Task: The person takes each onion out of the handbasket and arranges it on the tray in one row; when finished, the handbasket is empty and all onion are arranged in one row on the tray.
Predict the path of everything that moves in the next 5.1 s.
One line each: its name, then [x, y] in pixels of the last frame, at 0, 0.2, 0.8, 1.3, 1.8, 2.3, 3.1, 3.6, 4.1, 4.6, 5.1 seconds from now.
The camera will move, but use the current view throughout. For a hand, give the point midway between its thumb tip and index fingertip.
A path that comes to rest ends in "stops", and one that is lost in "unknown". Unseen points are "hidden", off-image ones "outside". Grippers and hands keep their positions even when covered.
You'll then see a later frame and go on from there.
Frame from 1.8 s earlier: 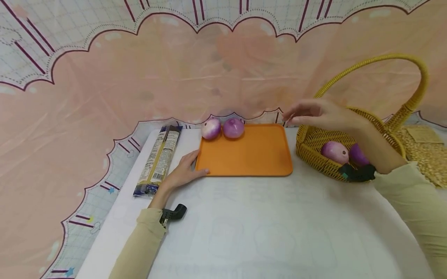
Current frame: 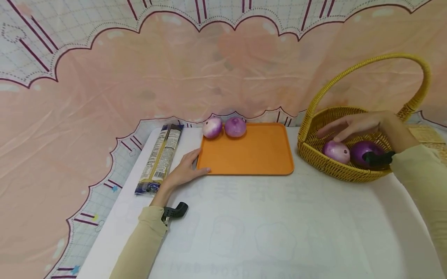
pale purple onion: [337, 153] [337, 153] [336, 152] [333, 152] [330, 149] [324, 146] [320, 141] [320, 138] stops
right hand: [322, 139] [322, 140] [322, 144] [321, 146] [318, 145] [311, 144] [306, 137] stops

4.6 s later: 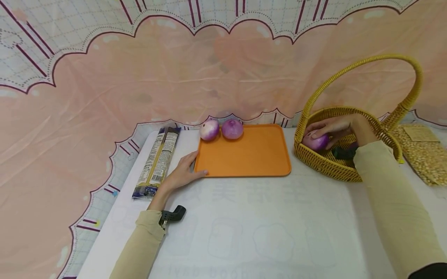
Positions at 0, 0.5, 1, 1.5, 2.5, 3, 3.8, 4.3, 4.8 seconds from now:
pale purple onion: [316, 140] [316, 140] [316, 139] [323, 133] [342, 122] [330, 140] [270, 133] [261, 127] [256, 129]
right hand: [303, 137] [303, 136] [304, 135] [308, 127] [336, 114] [326, 134] [261, 128] [255, 119] [249, 122]

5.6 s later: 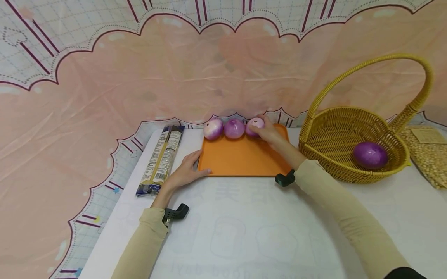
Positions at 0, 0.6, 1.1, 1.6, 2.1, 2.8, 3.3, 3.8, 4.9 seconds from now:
right hand: [248, 121] [245, 124] [244, 124] [247, 122] [258, 114] [254, 115] [257, 115] [265, 123] [308, 119]

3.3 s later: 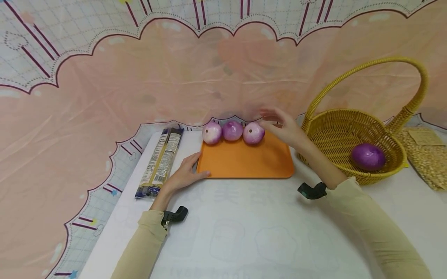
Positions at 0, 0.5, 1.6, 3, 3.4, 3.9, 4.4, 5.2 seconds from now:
right hand: [256, 117] [263, 125] [306, 121] [319, 125] [327, 129] [331, 132] [332, 133] [337, 135]

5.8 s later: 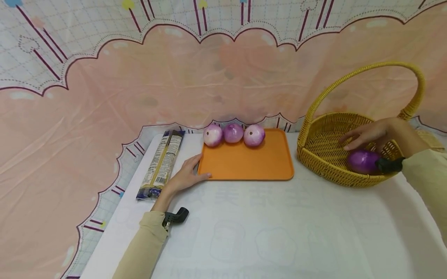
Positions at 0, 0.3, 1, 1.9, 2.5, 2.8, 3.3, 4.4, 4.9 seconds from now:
dark purple onion: [363, 161] [359, 163] [344, 163] [335, 155] [345, 148] [346, 145] [342, 146] [289, 163] [274, 153]
right hand: [336, 145] [335, 150] [326, 158] [319, 150] [327, 141] [329, 138] [324, 139] [278, 157] [264, 144]

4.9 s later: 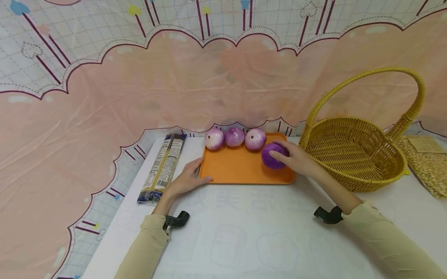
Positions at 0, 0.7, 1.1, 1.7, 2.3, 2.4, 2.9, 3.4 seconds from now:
dark purple onion: [275, 156] [274, 142] [277, 138] [278, 136] [277, 135] [277, 135] [276, 136] hidden
right hand: [266, 148] [270, 135] [274, 129] stops

